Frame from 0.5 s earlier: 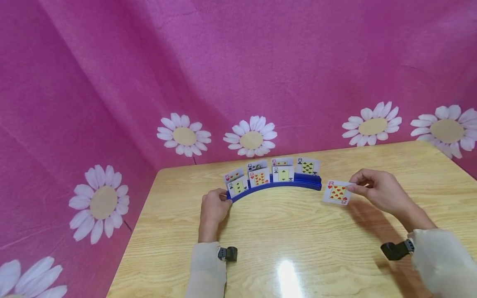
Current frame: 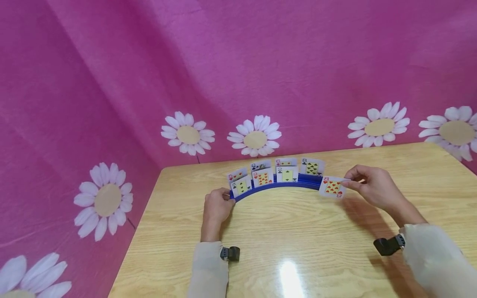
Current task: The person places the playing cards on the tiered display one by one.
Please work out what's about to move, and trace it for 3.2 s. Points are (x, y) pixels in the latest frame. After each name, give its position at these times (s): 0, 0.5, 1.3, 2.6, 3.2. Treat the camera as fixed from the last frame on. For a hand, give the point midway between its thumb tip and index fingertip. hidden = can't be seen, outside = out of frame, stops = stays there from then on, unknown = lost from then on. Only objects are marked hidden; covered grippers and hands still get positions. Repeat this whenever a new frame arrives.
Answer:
eight of hearts playing card: (333, 188) (323, 179) (316, 176) (313, 177) (313, 179)
right hand: (342, 181) (333, 173) (325, 170) (322, 171) (321, 174)

